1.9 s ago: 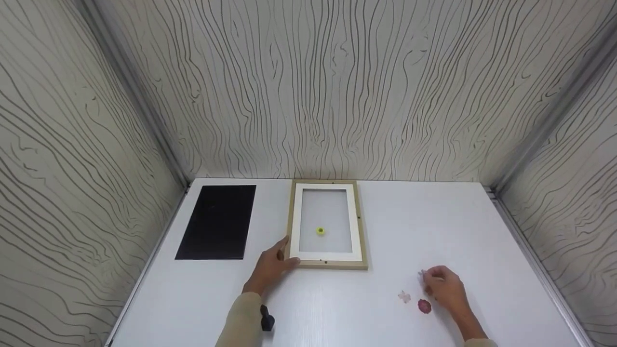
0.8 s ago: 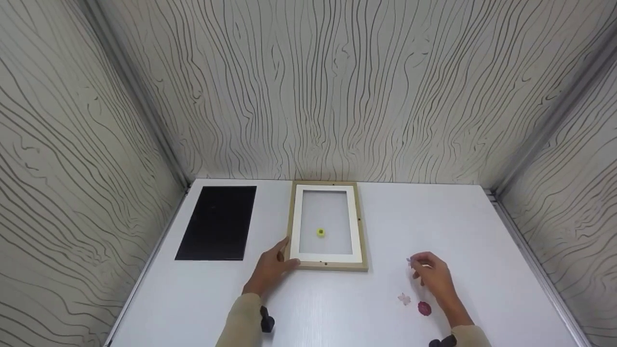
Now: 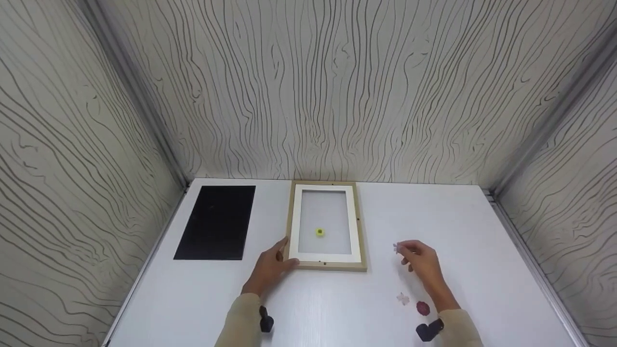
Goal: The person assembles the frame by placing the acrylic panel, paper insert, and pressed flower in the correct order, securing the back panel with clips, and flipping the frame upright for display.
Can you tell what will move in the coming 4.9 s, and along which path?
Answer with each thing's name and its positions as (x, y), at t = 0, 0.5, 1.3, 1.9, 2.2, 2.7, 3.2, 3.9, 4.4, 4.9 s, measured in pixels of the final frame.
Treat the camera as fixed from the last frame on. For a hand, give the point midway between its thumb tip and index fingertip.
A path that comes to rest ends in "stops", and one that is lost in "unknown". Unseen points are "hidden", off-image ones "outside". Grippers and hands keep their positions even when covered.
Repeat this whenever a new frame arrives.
small purple pressed flower: (396, 248) (388, 238) (374, 229) (365, 227) (362, 226) (356, 224) (348, 223) (340, 222) stops
right hand: (404, 254) (396, 245) (381, 236) (373, 234) (370, 233) (364, 231) (357, 230) (348, 229) stops

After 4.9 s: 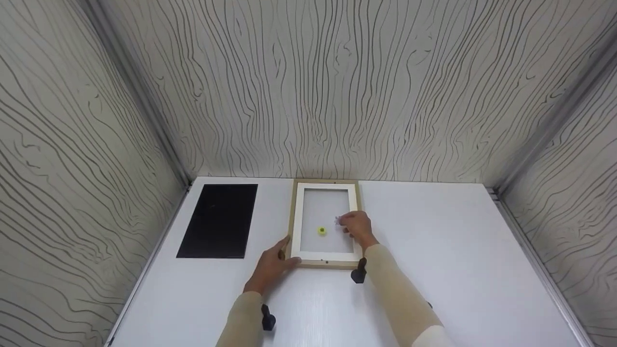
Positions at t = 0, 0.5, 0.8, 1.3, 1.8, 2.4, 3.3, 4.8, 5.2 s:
right hand: (347, 228) (346, 229) (346, 231) (345, 230) (350, 228) (353, 228) (364, 231) (416, 259) (422, 277)

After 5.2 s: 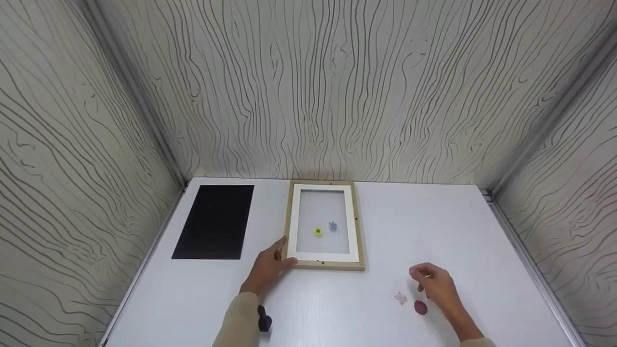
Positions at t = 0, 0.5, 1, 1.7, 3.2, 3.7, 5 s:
pale pink pressed flower: (400, 298) (400, 298) (400, 298) (401, 296) (401, 291) (398, 288) (370, 276)
right hand: (417, 277) (416, 295) (412, 299) (406, 301) (407, 289) (404, 283) (385, 272)

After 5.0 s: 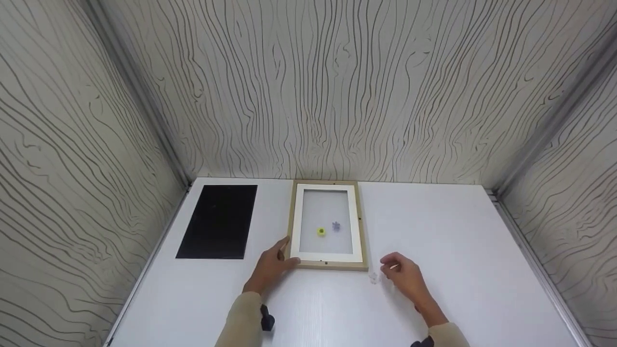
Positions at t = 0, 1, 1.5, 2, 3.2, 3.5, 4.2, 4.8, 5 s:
pale pink pressed flower: (373, 277) (374, 277) (376, 276) (374, 273) (365, 249) (361, 240) (356, 229) (351, 223) (348, 222)
right hand: (388, 273) (382, 282) (384, 280) (381, 273) (372, 252) (370, 245) (365, 236) (359, 230) (357, 229)

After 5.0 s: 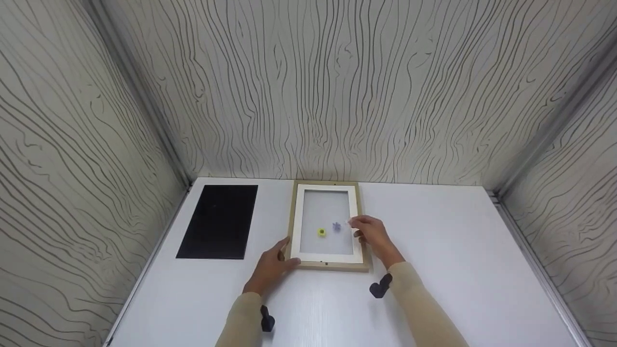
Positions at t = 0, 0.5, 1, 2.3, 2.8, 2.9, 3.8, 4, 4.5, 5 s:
pale pink pressed flower: (349, 223) (345, 221) (340, 220) (327, 218) (324, 220) (323, 221) stops
right hand: (358, 230) (353, 228) (350, 227) (336, 223) (334, 226) (334, 226) (337, 230) stops

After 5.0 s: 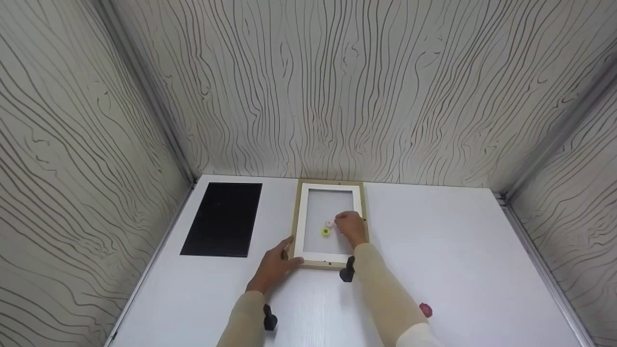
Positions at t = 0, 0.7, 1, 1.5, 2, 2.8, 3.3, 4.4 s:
right hand: (345, 227) (351, 226) (353, 224) (363, 228) (371, 231) (397, 242) (416, 252) (438, 281)

